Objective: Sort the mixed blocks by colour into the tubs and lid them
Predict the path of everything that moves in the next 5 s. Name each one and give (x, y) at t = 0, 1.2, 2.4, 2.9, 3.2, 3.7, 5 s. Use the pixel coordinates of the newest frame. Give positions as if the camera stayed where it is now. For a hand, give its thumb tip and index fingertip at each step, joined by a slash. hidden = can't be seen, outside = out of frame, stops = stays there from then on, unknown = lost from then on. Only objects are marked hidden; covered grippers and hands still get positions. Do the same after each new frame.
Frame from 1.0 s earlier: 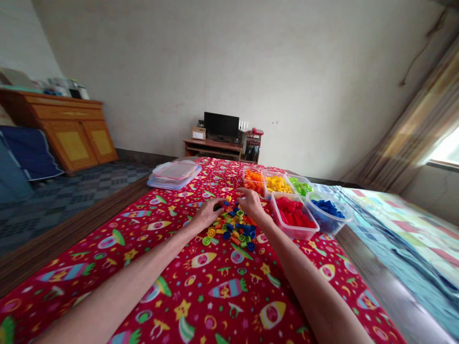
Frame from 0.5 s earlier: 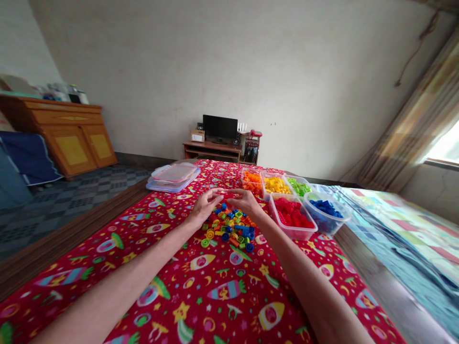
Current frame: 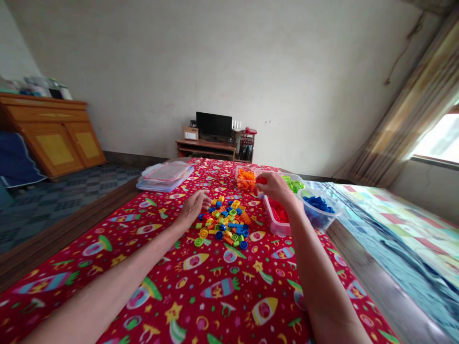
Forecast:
left hand: (206, 193)/(209, 194) (206, 203)/(209, 202) (210, 216)/(211, 215) (222, 199)/(220, 194) (205, 219)/(204, 220) (201, 226)/(202, 229) (220, 195)/(224, 196)
right hand: (259, 186)/(255, 185) (233, 202)/(230, 204) (228, 195)/(223, 194) (214, 198)/(215, 203) (253, 178)/(250, 180) (287, 192)/(284, 193) (221, 201)/(223, 203)

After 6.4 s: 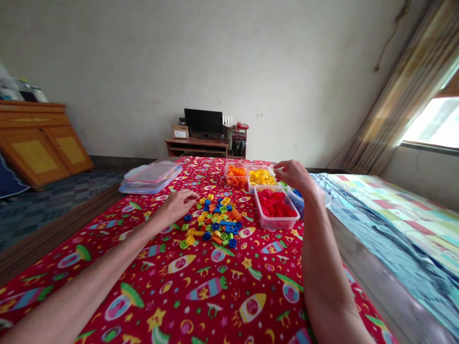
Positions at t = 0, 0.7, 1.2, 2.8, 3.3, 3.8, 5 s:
left hand: (195, 201)/(199, 200) (206, 206)/(208, 200) (198, 198)/(200, 193) (211, 222)/(210, 223) (206, 222)/(209, 224) (208, 196)/(207, 191) (198, 204)/(202, 207)
right hand: (279, 172)/(273, 170) (267, 171)/(262, 173) (218, 208)/(221, 207) unknown

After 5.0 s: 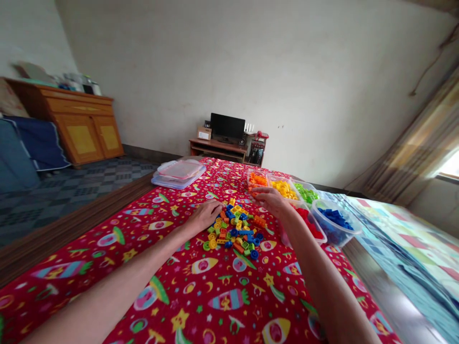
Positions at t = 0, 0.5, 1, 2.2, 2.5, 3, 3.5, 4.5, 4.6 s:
left hand: (222, 206)/(224, 210) (220, 207)/(223, 213) (220, 207)/(224, 211) (220, 208)/(224, 212) (219, 208)/(224, 212) (219, 209)/(224, 211) (228, 216)/(230, 218) (239, 237)/(243, 230) (236, 234)/(239, 227)
right hand: (254, 197)/(253, 192) (259, 167)/(257, 166) (264, 174)/(261, 173) (259, 175)/(259, 179) (259, 178)/(254, 178) (261, 179)/(255, 178) (262, 212)/(256, 217) (257, 217)/(251, 219) (258, 217)/(253, 219)

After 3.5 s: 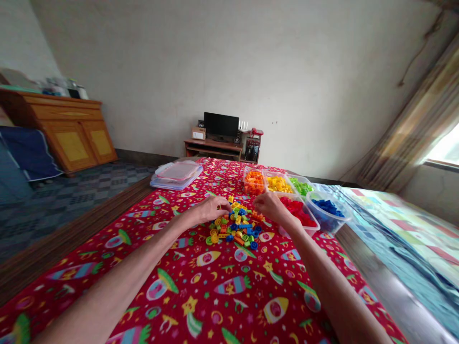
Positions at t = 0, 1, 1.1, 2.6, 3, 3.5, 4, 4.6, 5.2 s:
small bunch of orange blocks: hidden hidden hidden hidden hidden hidden hidden (223, 202) (242, 193)
left hand: (228, 212)/(229, 214) (238, 231)/(242, 225) (235, 228)/(238, 222) (215, 210)/(220, 212) (217, 211)/(222, 211) (216, 209)/(217, 210) (220, 214)/(224, 214) (227, 208)/(229, 205) (242, 214)/(241, 208)
right hand: (259, 206)/(254, 211) (254, 211)/(249, 213) (255, 211)/(251, 214) (244, 211)/(243, 212) (243, 217)/(237, 210) (255, 213)/(241, 209) (257, 215)/(246, 214) (244, 221)/(241, 221) (234, 221)/(229, 207)

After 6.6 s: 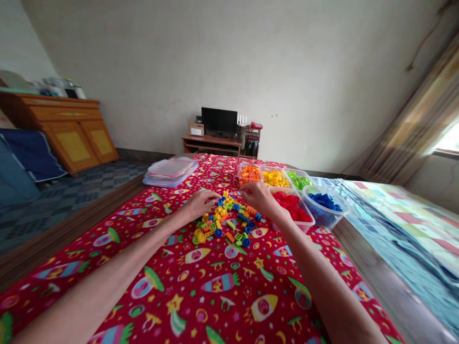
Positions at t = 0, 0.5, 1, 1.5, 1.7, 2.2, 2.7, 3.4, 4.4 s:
small bunch of yellow blocks: hidden hidden (213, 209) (209, 198) (211, 198) (212, 200) (229, 203) hidden hidden
left hand: (217, 201)/(221, 202) (223, 215)/(226, 211) (222, 205)/(218, 203) (210, 194)/(210, 194) (208, 194)/(212, 195) (213, 194)/(217, 195) (222, 193)/(227, 195) (204, 196)/(210, 195) (212, 198)/(217, 197)
right hand: (245, 193)/(240, 197) (244, 204)/(241, 209) (239, 207)/(236, 212) (220, 218)/(213, 218) (223, 216)/(218, 218) (225, 201)/(226, 203) (224, 206)/(224, 200) (270, 166)/(270, 170) (230, 202)/(229, 199)

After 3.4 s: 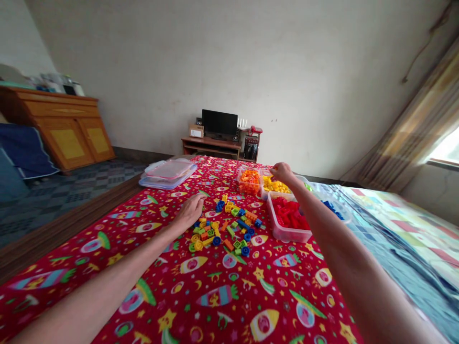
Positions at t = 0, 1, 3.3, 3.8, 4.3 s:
left hand: (203, 201)/(209, 200) (211, 203)/(216, 202) (219, 201)/(225, 202) stops
right hand: (272, 172)/(271, 175) (229, 208)/(229, 204) (270, 193)/(270, 195) (270, 192)/(272, 193) (267, 184)/(271, 189)

